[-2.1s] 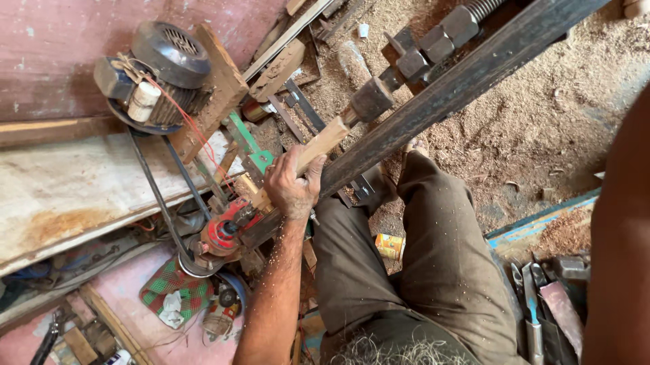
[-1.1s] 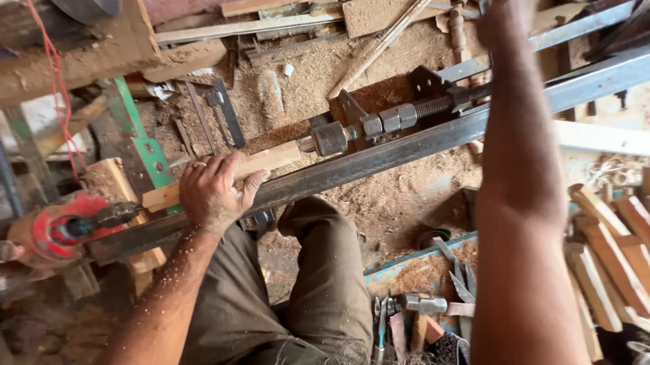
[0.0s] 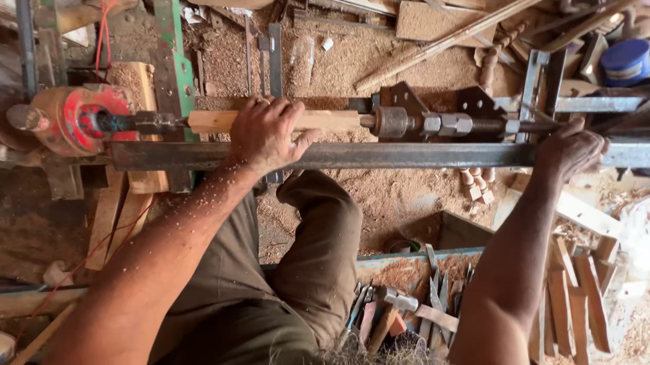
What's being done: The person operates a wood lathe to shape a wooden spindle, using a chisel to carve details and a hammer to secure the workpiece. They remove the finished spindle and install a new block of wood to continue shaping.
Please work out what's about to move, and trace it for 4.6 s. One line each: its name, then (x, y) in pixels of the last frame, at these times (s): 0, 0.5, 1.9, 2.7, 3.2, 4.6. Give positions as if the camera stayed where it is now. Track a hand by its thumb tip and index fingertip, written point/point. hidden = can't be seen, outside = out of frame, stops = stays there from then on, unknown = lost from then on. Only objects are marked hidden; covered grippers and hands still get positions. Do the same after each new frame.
wooden spindle blank: (279, 121) (291, 117) (285, 125) (290, 133) stops
tailstock screw with rod handle: (528, 126) (552, 129) (559, 133) (549, 134) (556, 135) (549, 152)
left hand: (319, 134)/(295, 110) (325, 133)/(300, 104) (322, 136)/(290, 117) (451, 177)/(461, 145) (480, 149)/(452, 133) (554, 144)/(557, 113)
right hand: (587, 106)/(569, 125) (562, 47)/(562, 64) outside (563, 134)/(548, 138) outside/(605, 180) (537, 196)/(533, 185)

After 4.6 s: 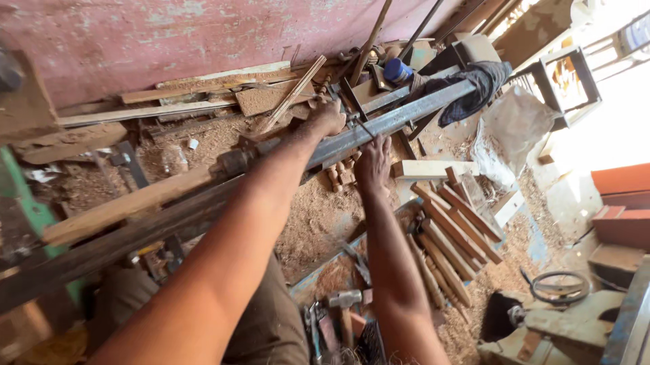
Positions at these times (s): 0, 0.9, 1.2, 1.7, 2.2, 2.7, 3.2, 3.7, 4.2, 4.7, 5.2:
left hand: (348, 113)/(338, 96) (354, 102)/(345, 111) (362, 104)/(335, 102) (350, 121)/(336, 119) (343, 120)/(334, 119) (348, 117)/(343, 118) (348, 115)/(347, 116) (348, 113)/(350, 115) (362, 109)/(361, 112) (358, 112)/(358, 111) (356, 111)/(357, 110)
right hand: (372, 154)/(366, 149) (383, 141)/(384, 149) (383, 138)/(382, 145) (386, 138)/(383, 150) (386, 139)/(382, 149) (387, 136)/(383, 148) (387, 135)/(383, 147) (388, 134)/(383, 147) (393, 138)/(395, 138) (394, 188)/(385, 174) (396, 173)/(397, 157)

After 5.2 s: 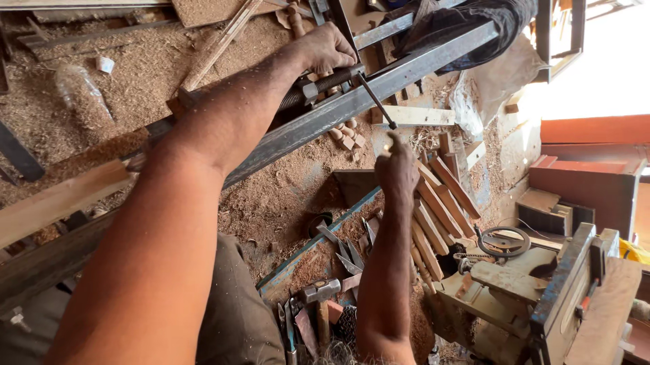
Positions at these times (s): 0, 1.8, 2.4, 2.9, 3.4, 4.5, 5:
dark patterned cap: hidden (345, 341) (345, 341) (407, 325) hidden hidden hidden
long flat steel chisel: hidden hidden hidden (266, 353) (266, 353) (269, 361) outside
right hand: (391, 155)/(395, 134) (206, 255)/(218, 249) (271, 336)/(290, 320) (431, 356)/(429, 355) (409, 305)/(406, 313) outside outside

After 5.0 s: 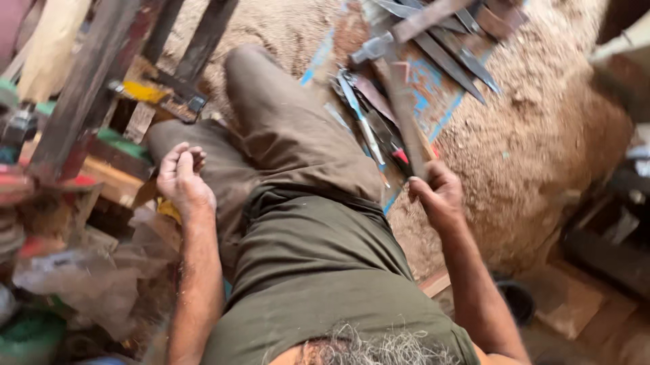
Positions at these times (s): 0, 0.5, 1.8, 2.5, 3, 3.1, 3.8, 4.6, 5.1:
long flat steel chisel: (404, 117) (341, 37) (293, 49) (244, 34) (244, 11) (249, 4) (242, 20) (244, 8) outside
left hand: (185, 151)/(183, 143) (214, 260)/(208, 253) (280, 297)/(268, 293) (188, 27)/outside outside outside outside outside outside
right hand: (411, 177)/(416, 175) (339, 70)/(346, 53) (314, 107)/(316, 100) (273, 86)/(267, 41) (288, 56)/(277, 19) (297, 39)/(282, 4) (280, 64)/(269, 25) (283, 52)/(272, 10) outside

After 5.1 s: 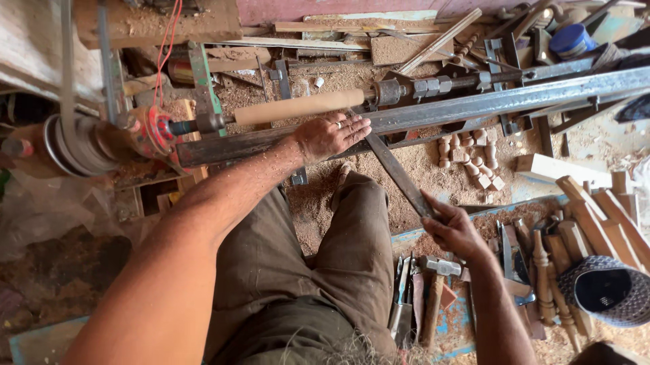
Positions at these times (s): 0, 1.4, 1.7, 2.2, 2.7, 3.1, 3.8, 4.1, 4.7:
long flat steel chisel: (398, 174) (387, 179) (373, 187) (371, 184) (392, 171) (371, 183) (384, 177) (385, 173) (356, 187)
left hand: (348, 129)/(369, 127) (336, 127)/(361, 127) (335, 124)/(361, 125) (339, 124)/(361, 122) (338, 127)/(354, 120) (338, 128)/(353, 121) (335, 124)/(350, 117) stops
right hand: (424, 223)/(422, 195) (408, 229)/(411, 202) (377, 240)/(390, 211) (375, 239)/(386, 209) (418, 215)/(415, 186) (383, 236)/(391, 207) (404, 225)/(405, 198) (412, 218)/(410, 190) (358, 241)/(372, 211)

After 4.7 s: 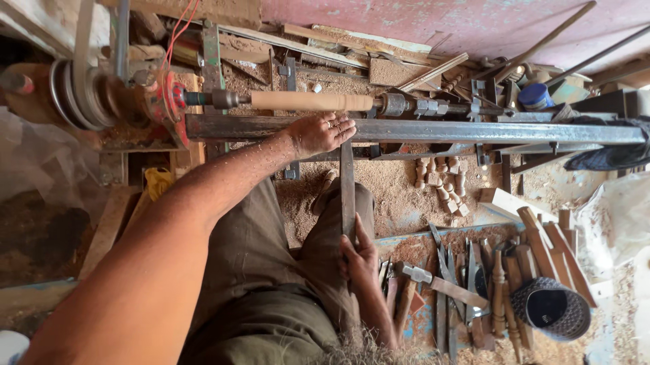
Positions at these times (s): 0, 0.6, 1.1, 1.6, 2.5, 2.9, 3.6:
long flat steel chisel: (347, 190) (351, 190) (363, 182) (334, 191) (348, 187) (321, 192) (323, 196)
left hand: (333, 125)/(349, 127) (322, 127)/(352, 131) (324, 132)/(340, 130) (322, 132)/(339, 132) (321, 131)/(336, 128) (319, 137)/(341, 130) (300, 132)/(336, 137)
right hand: (342, 239)/(358, 214) (353, 239)/(364, 215) (380, 228)/(382, 203) (325, 241)/(342, 215) (358, 237)/(363, 212) (306, 238)/(326, 213) (310, 248)/(333, 220)

